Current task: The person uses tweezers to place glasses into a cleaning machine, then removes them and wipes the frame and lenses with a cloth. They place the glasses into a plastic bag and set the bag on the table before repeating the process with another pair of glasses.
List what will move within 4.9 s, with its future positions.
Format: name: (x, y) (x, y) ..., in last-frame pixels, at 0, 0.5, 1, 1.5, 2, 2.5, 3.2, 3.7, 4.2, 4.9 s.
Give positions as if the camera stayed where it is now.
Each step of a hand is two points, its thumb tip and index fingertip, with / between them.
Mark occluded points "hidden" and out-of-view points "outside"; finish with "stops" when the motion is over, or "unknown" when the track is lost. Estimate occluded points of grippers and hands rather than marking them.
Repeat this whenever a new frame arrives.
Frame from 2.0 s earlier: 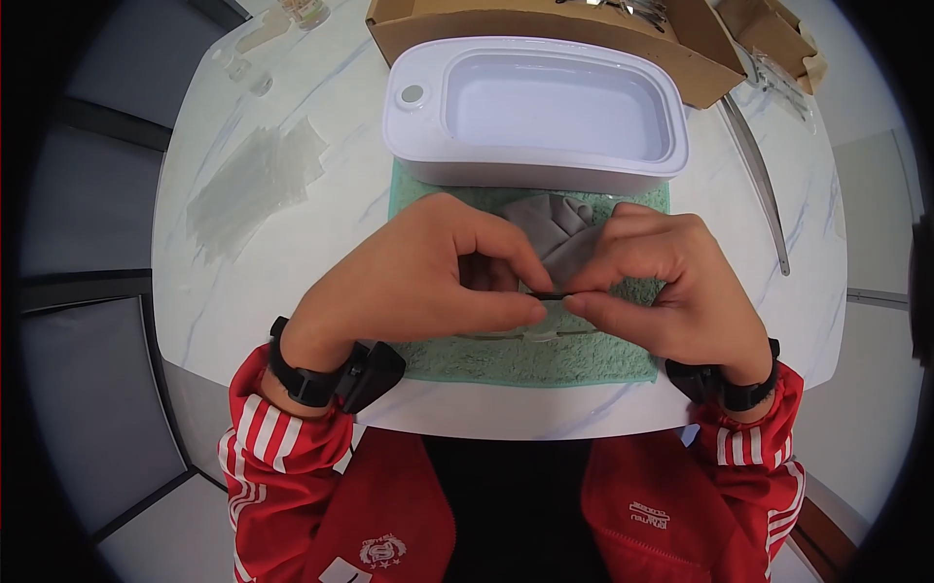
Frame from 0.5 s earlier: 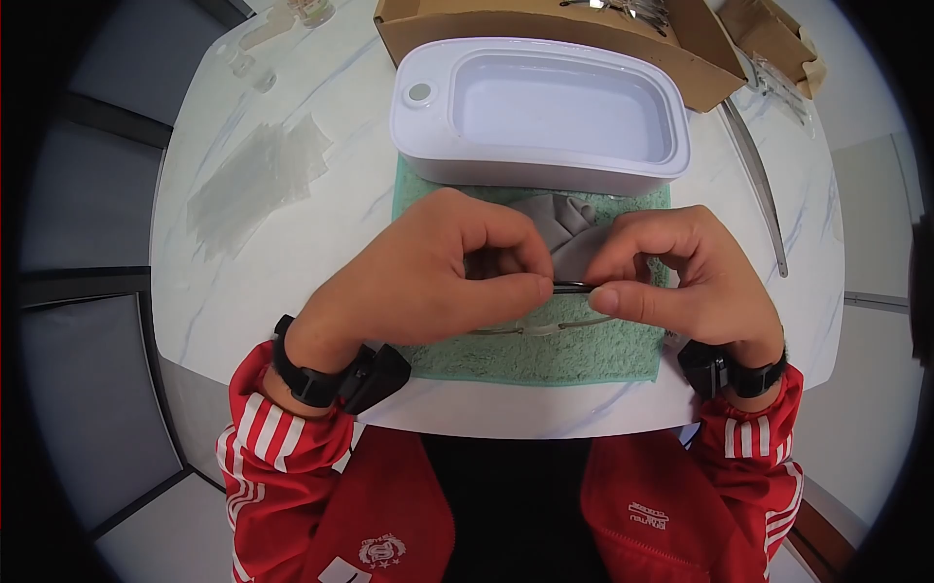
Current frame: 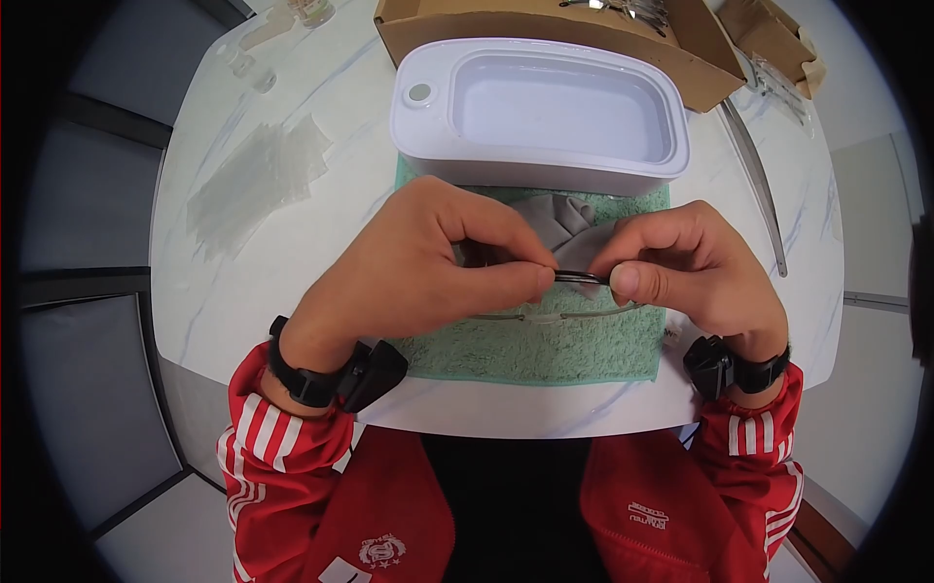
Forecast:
glasses with black temples: (552, 300) (538, 327) (535, 343) (544, 342) (554, 330) (558, 324) (580, 258) (570, 264) (575, 264) (563, 265)
left hand: (534, 285)/(542, 279) (530, 311)/(530, 304) (541, 317)/(538, 316) (537, 325)/(544, 314) (535, 318)/(543, 306) (543, 296)/(550, 292) (532, 237)/(571, 229) (564, 264)/(575, 250) (563, 267)/(569, 257) (564, 262)/(565, 254)
right hand: (614, 284)/(595, 280) (604, 311)/(594, 298) (583, 321)/(580, 315) (591, 329)/(586, 315) (589, 286)/(587, 293) (591, 309)/(587, 301) (607, 278)/(589, 281) (591, 297)/(590, 296) (584, 301)/(590, 300) (580, 305)/(572, 297)

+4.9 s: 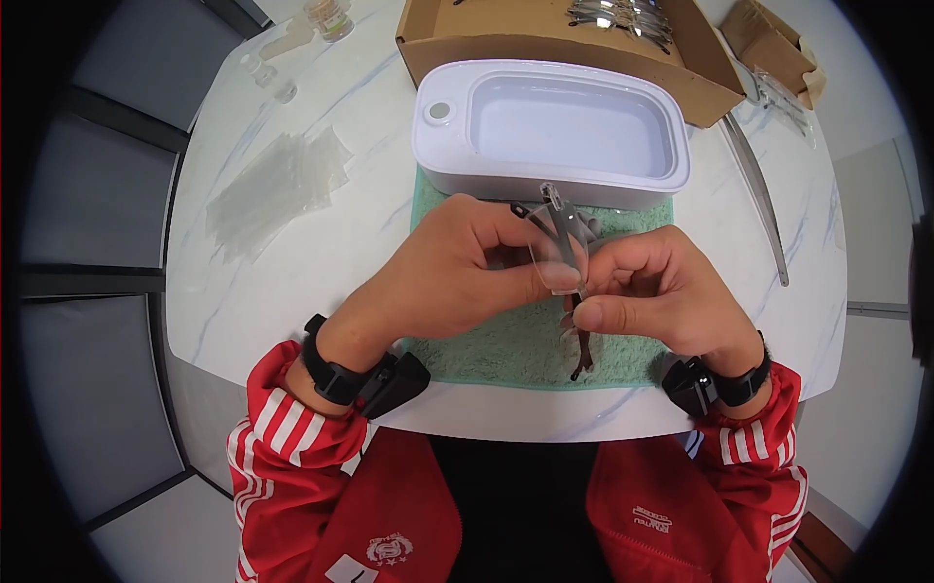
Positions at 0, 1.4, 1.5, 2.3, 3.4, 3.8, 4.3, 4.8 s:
glasses with black temples: (568, 280) (569, 279) (570, 278) (616, 253) (647, 201) (690, 186) (648, 212) (634, 220)
clear plastic bag: hidden hidden hidden hidden (268, 214) (514, 281) (498, 266) (509, 271)
left hand: (569, 277)/(570, 269) (558, 276)/(570, 268) (561, 273)/(571, 267) (514, 258)/(535, 222) (289, 160)/(287, 132) (540, 213)/(550, 221) (525, 219)/(521, 222) (529, 224)/(528, 220)
right hand: (582, 316)/(576, 309) (587, 311)/(585, 307) (587, 312)/(585, 305) (629, 298)/(607, 273) (679, 226)/(634, 214) (713, 213)/(681, 185) (671, 234)/(654, 206) (666, 244)/(649, 214)

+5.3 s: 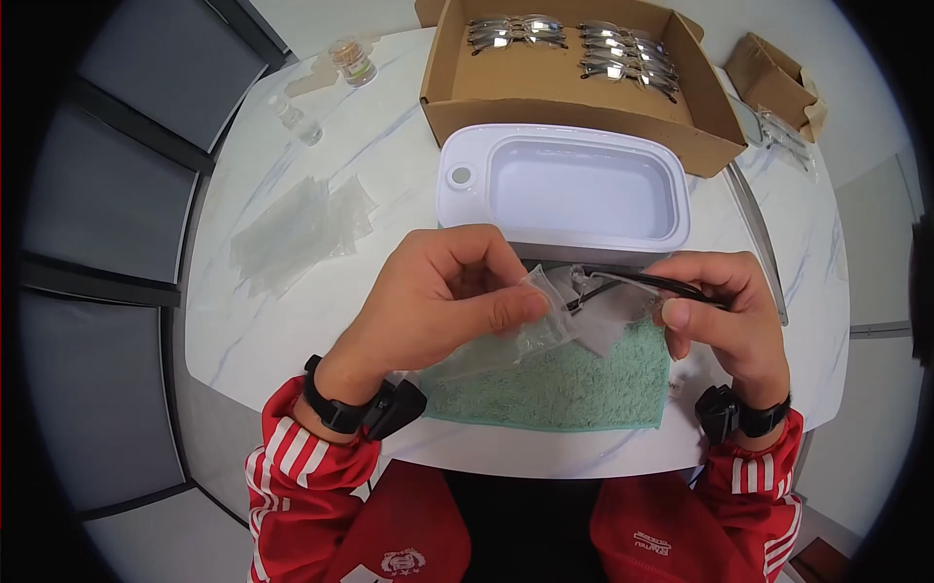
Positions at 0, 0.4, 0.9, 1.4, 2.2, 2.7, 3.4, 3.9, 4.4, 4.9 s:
glasses with black temples: (639, 289) (621, 314) (615, 325) (614, 338) (577, 328) (579, 326) (592, 273) (591, 262) (587, 265) (578, 259)
clear plastic bag: (504, 335) (515, 336) (523, 358) (550, 370) (568, 335) (561, 339) (600, 269) (594, 255) stops
left hand: (535, 308)/(521, 297) (543, 322)/(539, 301) (545, 344)/(546, 323) (583, 354)/(585, 335) (586, 290)/(596, 273) (590, 304)/(590, 259) (526, 251)/(544, 241) (492, 222)/(531, 228) (502, 222)/(533, 229) (488, 220)/(525, 216)
right hand: (666, 312)/(647, 276) (642, 337)/(628, 303) (633, 348)/(624, 316) (711, 280)/(622, 245) (641, 296)/(624, 248) (617, 313)/(628, 304) (701, 240)/(666, 248) (703, 244)/(663, 253) (692, 250)/(653, 250) (687, 251)/(650, 244)

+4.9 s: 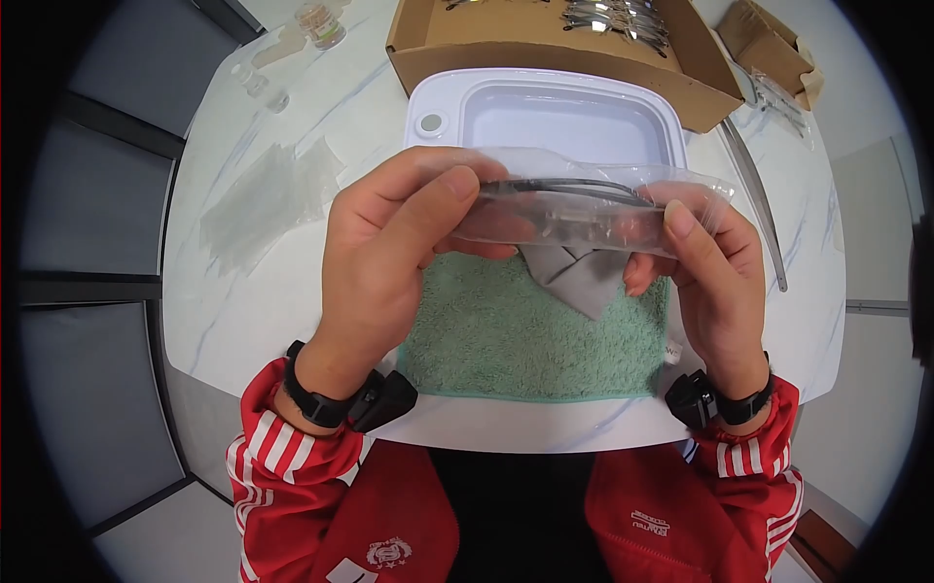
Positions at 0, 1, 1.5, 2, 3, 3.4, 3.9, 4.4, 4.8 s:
glasses with black temples: (558, 213) (564, 221) (561, 223) (561, 226) (565, 230) (565, 225) (552, 214) stops
left hand: (450, 170)/(496, 166) (436, 153)/(487, 171) (433, 152)/(485, 173) (436, 154)/(489, 175) (440, 156)/(489, 181) (434, 158)/(485, 178) (420, 151)/(473, 170) stops
right hand: (684, 206)/(640, 198) (706, 193)/(650, 199) (709, 189)/(649, 201) (704, 194)/(648, 204) (705, 192)/(650, 205) (710, 186)/(649, 202) (697, 226)/(654, 196) (691, 230)/(660, 191) (690, 230)/(659, 196)

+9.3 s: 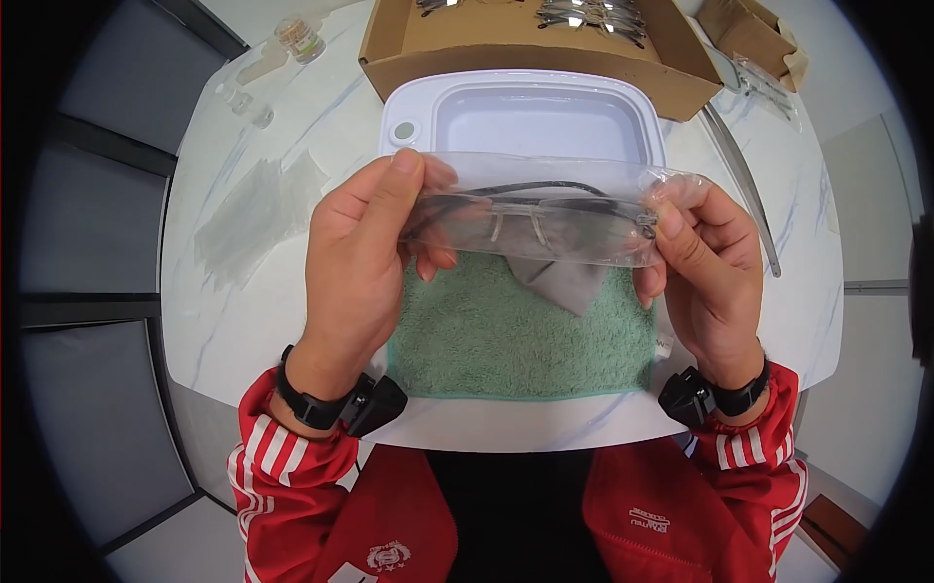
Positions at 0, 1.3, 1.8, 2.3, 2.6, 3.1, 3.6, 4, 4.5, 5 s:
glasses with black temples: (522, 223) (546, 198) (554, 199) (592, 183) (805, 109) (792, 118) (792, 118) (792, 118) hidden hidden
clear plastic bag: (537, 208) (557, 188) (561, 190) (603, 178) (806, 107) (792, 118) (792, 118) (792, 118) hidden hidden
long metal tweezers: (747, 187) (747, 187) (747, 187) (747, 187) (747, 187) (747, 187) (747, 187) (748, 197) (783, 77) (679, 22)
left hand: (404, 154)/(449, 184) (418, 173)/(460, 158) (408, 168)/(441, 164) (456, 200)/(461, 176) (420, 185)/(441, 182) (401, 171)/(426, 165) (396, 172)/(418, 179) (362, 175)/(389, 176) (224, 139)/(252, 128) (250, 150)/(276, 146)
right hand: (667, 210)/(639, 198) (677, 197)/(648, 180) (699, 178)/(650, 178) (749, 165)/(711, 165) (861, 139)/(843, 141) (814, 137)/(815, 145) (778, 119)/(777, 127) (735, 184)/(746, 163) (798, 117)/(807, 120) (695, 36)/(702, 20)

